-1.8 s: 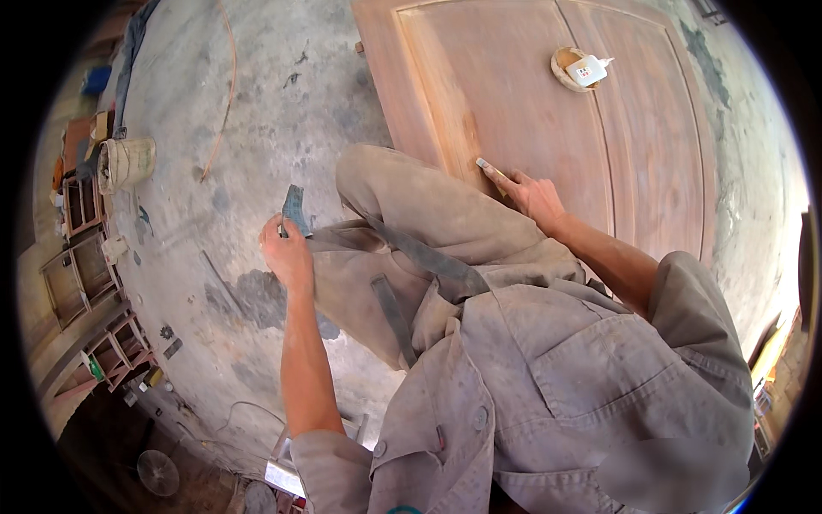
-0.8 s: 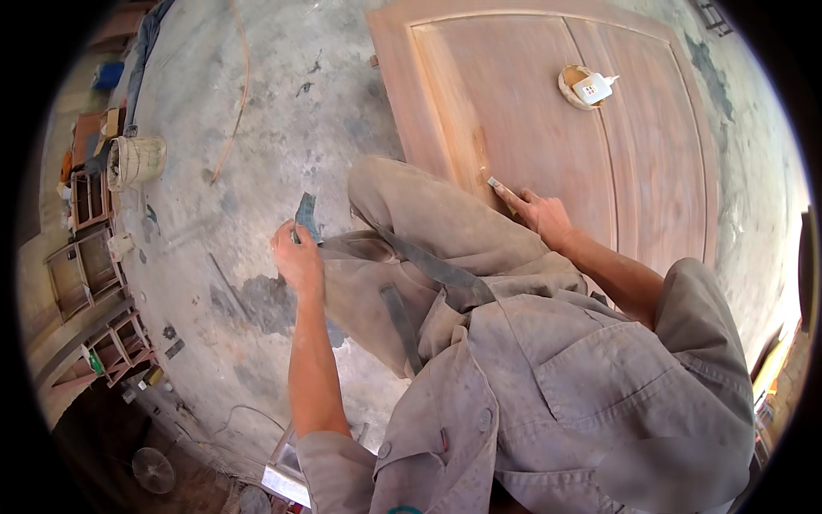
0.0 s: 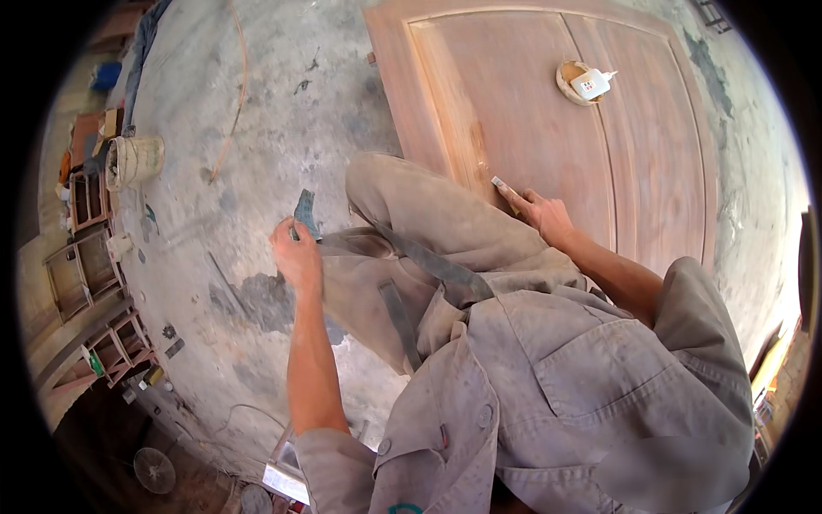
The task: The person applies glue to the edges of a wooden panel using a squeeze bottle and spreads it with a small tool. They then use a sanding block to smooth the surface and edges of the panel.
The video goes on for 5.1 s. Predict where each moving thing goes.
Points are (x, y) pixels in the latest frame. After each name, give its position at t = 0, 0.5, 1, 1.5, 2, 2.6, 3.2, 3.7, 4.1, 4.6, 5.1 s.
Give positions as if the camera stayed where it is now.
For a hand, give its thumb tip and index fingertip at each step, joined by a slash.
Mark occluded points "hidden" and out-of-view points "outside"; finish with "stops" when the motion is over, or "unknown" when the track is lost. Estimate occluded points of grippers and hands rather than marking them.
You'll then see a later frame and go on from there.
yellow-handled metal scraper: (505, 193) (500, 185) (497, 181) (496, 195) (500, 197) (497, 197) (492, 195) (494, 200) (490, 182) (503, 180) (496, 159)
right hand: (519, 211)/(499, 180) (516, 209)/(496, 178) (512, 208)/(493, 176) (511, 214)/(490, 182) (513, 209)/(491, 179) (511, 212)/(491, 180) (506, 209)/(484, 179) (506, 211)/(484, 181) (507, 206)/(487, 174) (514, 198)/(495, 167) (511, 187)/(492, 156)

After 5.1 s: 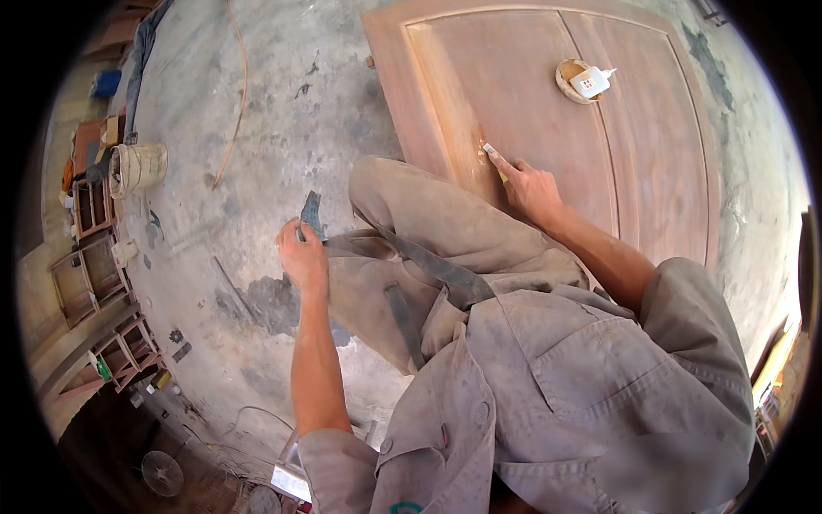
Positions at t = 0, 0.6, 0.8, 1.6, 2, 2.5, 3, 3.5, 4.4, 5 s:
yellow-handled metal scraper: (497, 162) (492, 146) (501, 174) (498, 175) (497, 171) (493, 175) (485, 155) (487, 161) (493, 152) (499, 169)
right hand: (513, 189)/(493, 159) (509, 170)/(488, 141) (511, 183)/(492, 155) (510, 192)/(493, 166) (507, 182)/(488, 156) (508, 195)/(487, 169) (498, 177)/(479, 149) (498, 175)/(480, 147) (502, 164)/(485, 135) (507, 176)/(491, 149)

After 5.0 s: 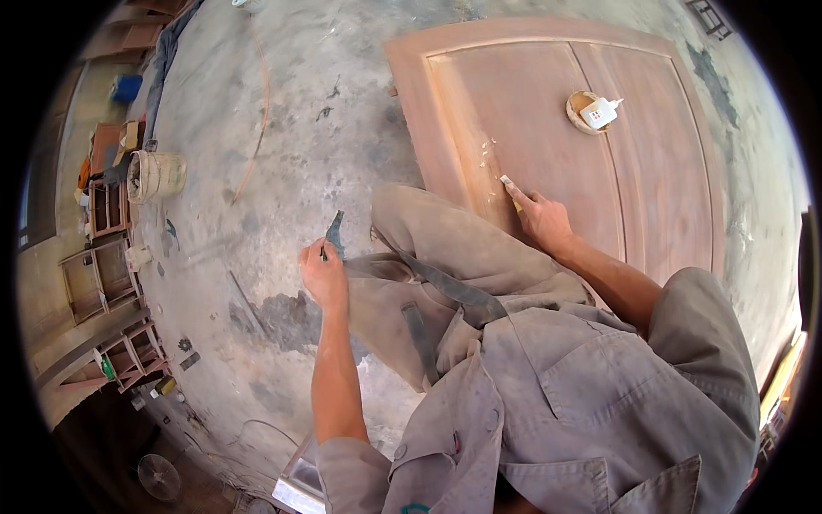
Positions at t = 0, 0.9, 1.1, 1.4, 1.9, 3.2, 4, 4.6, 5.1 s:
yellow-handled metal scraper: (512, 193) (544, 175) stops
blue sandpaper piece: (334, 233) (540, 232) (534, 234) (532, 202) hidden hidden hidden hidden (513, 206)
left hand: (327, 243)/(321, 238) (526, 233)/(524, 242) (521, 228)/(528, 239) (406, 216)/(410, 205) (324, 262)/(323, 264) (326, 255)/(324, 255) stops
right hand: (520, 200)/(505, 174) (538, 205)/(520, 193) (541, 259)/(503, 207) (539, 207)/(504, 177) (521, 226)/(499, 199) (528, 231)/(505, 204) (536, 230)/(511, 205) (518, 231)/(498, 206) (516, 209)/(496, 182)

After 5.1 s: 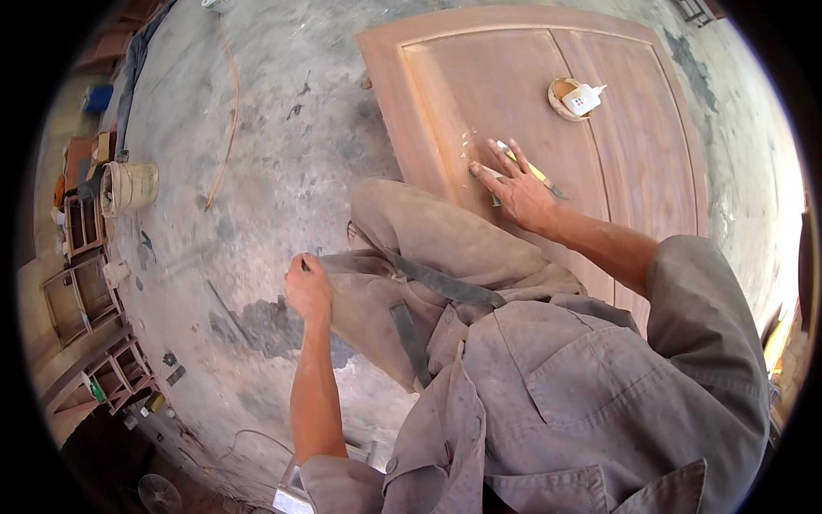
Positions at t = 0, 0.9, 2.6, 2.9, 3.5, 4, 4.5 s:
right hand: (499, 202)/(478, 175) (494, 191)/(474, 164) (608, 283)/(598, 283) (660, 311)/(653, 313) (666, 321)/(658, 323) (668, 317)/(660, 319) (669, 313)/(659, 316)

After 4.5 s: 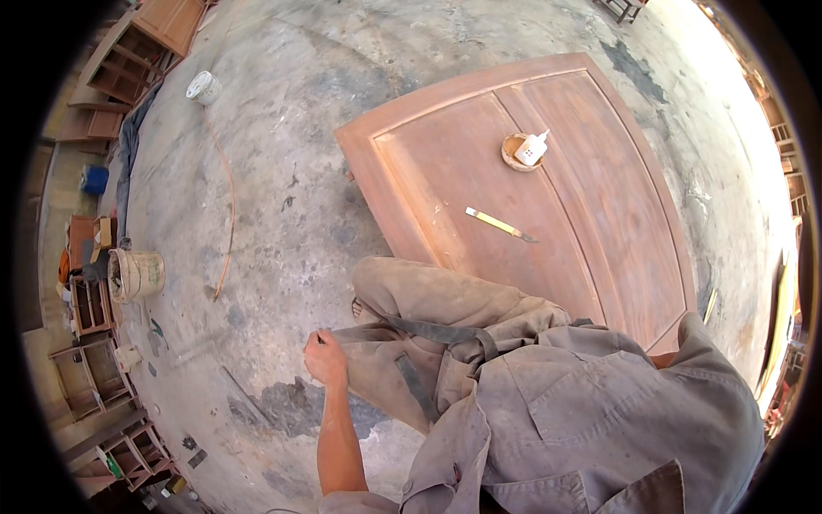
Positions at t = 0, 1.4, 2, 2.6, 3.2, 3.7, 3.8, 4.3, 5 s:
blue sandpaper piece: hidden hidden (421, 276) (334, 300) (332, 301) (340, 300) stops
white glue squeeze bottle: (532, 149) (532, 149) (532, 149) (523, 156) (487, 131) (433, 135) (419, 133) (402, 135) (401, 136)
left hand: (322, 331)/(323, 336) (365, 291)/(365, 283) (405, 269)/(412, 267) (329, 294)/(319, 292) (321, 293)/(310, 293) (328, 294)/(319, 296) stops
right hand: (664, 312)/(656, 318) (537, 236)/(531, 229) (496, 228)/(490, 214) (529, 158)/(535, 147) (492, 141)/(497, 125) (438, 143)/(435, 130) (426, 138)/(420, 124) (406, 135)/(394, 129) (405, 134)/(396, 130)

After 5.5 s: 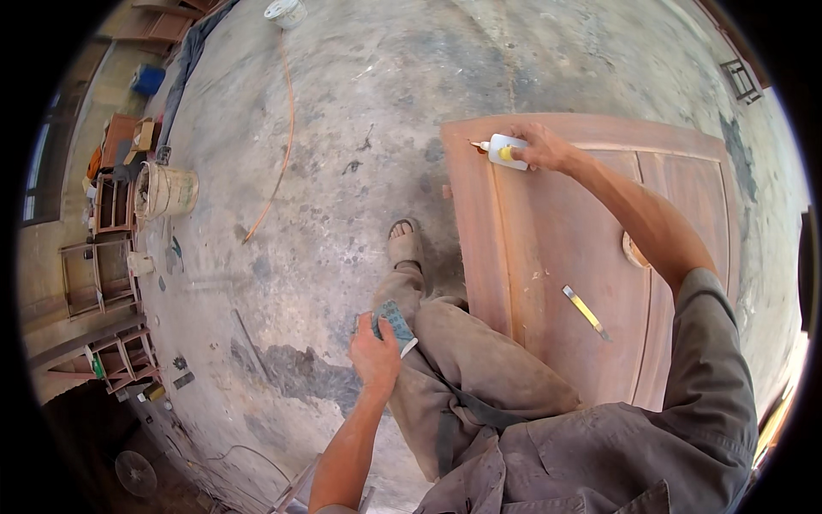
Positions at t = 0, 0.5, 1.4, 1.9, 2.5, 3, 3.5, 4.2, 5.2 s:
blue sandpaper piece: (394, 328) (396, 328) (395, 325) (397, 324) (382, 327) (372, 326) (372, 322) (368, 319) (448, 243)
white glue squeeze bottle: (506, 152) (497, 145) (517, 155) (524, 158) (621, 191) (652, 243) (651, 231) (687, 225) (693, 230)
small bowl of brown filler: (635, 249) (635, 249) (635, 249) (635, 249) (635, 249) (635, 249) (630, 239) (668, 228) (679, 235)
left hand: (384, 319)/(373, 315) (384, 321)/(374, 316) (384, 318)/(375, 315) (385, 317)/(374, 313) (373, 319)/(364, 311) (358, 318)/(347, 310) (359, 314)/(346, 307) (355, 315)/(345, 304) (461, 257)/(457, 240)
right hand: (511, 154)/(502, 144) (500, 145)/(497, 140) (524, 158)/(519, 155) (529, 161)/(519, 154) (626, 210)/(630, 189) (648, 256)/(657, 242) (645, 252)/(651, 238) (683, 242)/(687, 236) (581, 185)/(598, 161)

